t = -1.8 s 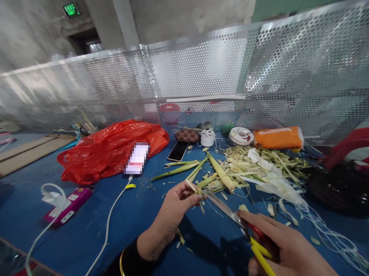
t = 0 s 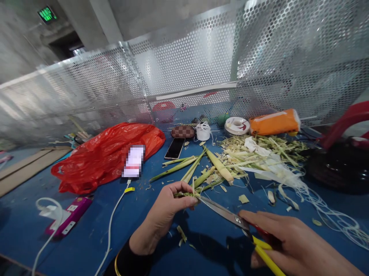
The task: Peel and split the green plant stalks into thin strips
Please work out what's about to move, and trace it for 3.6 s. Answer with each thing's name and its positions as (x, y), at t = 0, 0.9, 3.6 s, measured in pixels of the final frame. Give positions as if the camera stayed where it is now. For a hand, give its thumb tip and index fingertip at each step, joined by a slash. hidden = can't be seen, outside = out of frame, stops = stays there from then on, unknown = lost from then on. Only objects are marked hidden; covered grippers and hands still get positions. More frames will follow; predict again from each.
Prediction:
short green stalk piece: (189, 195) (189, 191) (187, 184)
left hand: (199, 200)/(193, 195) (196, 195)/(191, 191) (188, 185)/(187, 181)
right hand: (253, 246)/(230, 221) (253, 246)/(229, 212) unknown

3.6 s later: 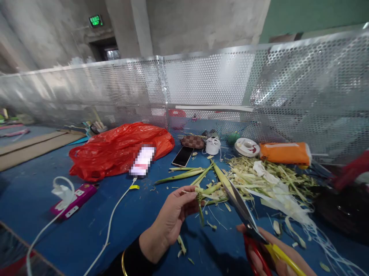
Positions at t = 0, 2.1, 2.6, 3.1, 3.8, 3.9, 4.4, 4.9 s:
scissors with red and yellow handles: hidden hidden hidden (250, 249) (251, 250) (251, 250) (257, 237) (256, 242)
short green stalk piece: (197, 192) (193, 191) (199, 196) (200, 196) (200, 196) (201, 196) (200, 192) (211, 213)
left hand: (199, 194)/(196, 189) (198, 195)/(191, 187) (206, 202)/(199, 193) (206, 201)/(199, 193) (205, 200)/(199, 192) (205, 200)/(199, 192) (203, 195)/(200, 191) (213, 205)/(217, 217)

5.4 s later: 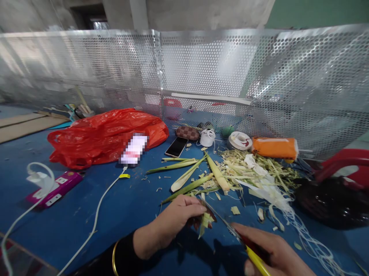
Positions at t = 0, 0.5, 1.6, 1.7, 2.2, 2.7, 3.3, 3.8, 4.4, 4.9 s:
scissors with red and yellow handles: (238, 235) (237, 237) (236, 234) (239, 225) (233, 217) stops
short green stalk piece: (205, 218) (205, 218) (205, 215) (207, 207) (201, 189) (207, 188) (209, 188) (208, 192) (206, 191) (207, 189)
left hand: (207, 208)/(214, 223) (208, 208)/(215, 220) (209, 204)/(215, 214) (209, 201)/(214, 205) (202, 198)/(200, 180) (203, 198)/(208, 183) (216, 194)/(215, 196) (215, 197)/(212, 197) (214, 193)/(211, 191) (214, 194)/(212, 190)
right hand: (241, 262)/(222, 228) (241, 265)/(219, 233) (236, 255)/(220, 223) (238, 241)/(228, 213) (241, 223)/(232, 211) (212, 184)/(212, 188) (212, 183)/(209, 188) (208, 189)/(209, 193) (215, 189)/(210, 188) (214, 190)/(210, 188)

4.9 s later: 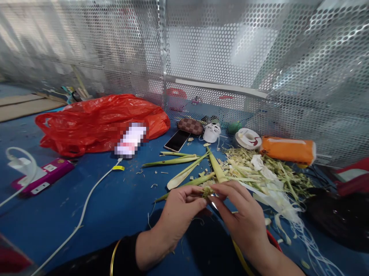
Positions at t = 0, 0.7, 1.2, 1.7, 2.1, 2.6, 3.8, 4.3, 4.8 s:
scissors with red and yellow handles: (235, 245) (230, 219) (238, 211) (248, 201) (236, 207) (235, 206) hidden (230, 224) (230, 224)
short green stalk piece: (206, 192) (195, 188) (193, 183) (195, 181) (198, 184) (197, 186) (191, 188) (199, 192) (214, 204)
left hand: (214, 200)/(212, 194) (199, 183)/(198, 181) (196, 178)/(195, 178) (196, 180)/(196, 180) (203, 188)/(203, 189) (204, 189)/(206, 192) (192, 174)/(197, 182) (202, 184)/(207, 197) (222, 211)/(218, 213)
right hand: (215, 195)/(210, 192) (254, 235)/(231, 215) unknown

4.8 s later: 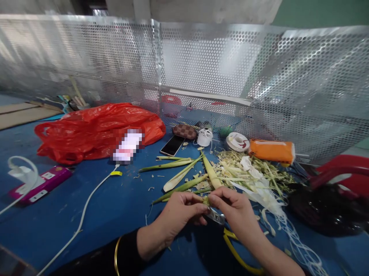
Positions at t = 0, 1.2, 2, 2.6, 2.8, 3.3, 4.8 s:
scissors with red and yellow handles: (222, 221) (222, 221) (222, 221) (226, 222) (244, 223) (237, 221) (237, 221)
long pale green stalk: (180, 176) (180, 176) (180, 176) (180, 176) (182, 177) (216, 156) (201, 198)
left hand: (212, 206)/(210, 209) (209, 199)/(204, 199) (187, 170)/(180, 187) (176, 178)/(174, 178) (173, 179)/(170, 184) (196, 173)/(192, 180) (204, 189)/(198, 193)
right hand: (211, 195)/(211, 205) (263, 159)/(254, 166) (212, 225)/(206, 223) (259, 243)/(233, 209) (275, 248)/(251, 212) (239, 164)/(230, 163) (200, 175)/(204, 179)

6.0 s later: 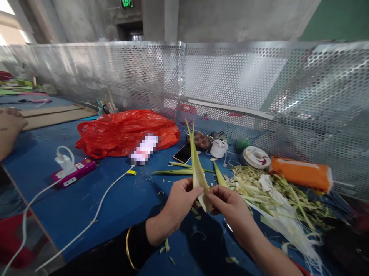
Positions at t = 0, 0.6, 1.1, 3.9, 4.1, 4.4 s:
long pale green stalk: (198, 173) (199, 169) (200, 170) (185, 181) (177, 176) (172, 167)
thin pale green stalk strip: hidden hidden hidden hidden (226, 177) (206, 192)
left hand: (205, 188)/(206, 188) (204, 187)/(206, 188) (199, 181)/(197, 188) (195, 175)/(195, 180) (193, 169)/(192, 172) (190, 165)/(187, 166)
right hand: (205, 191)/(208, 199) (211, 187)/(211, 195) (217, 187)/(220, 198) unknown

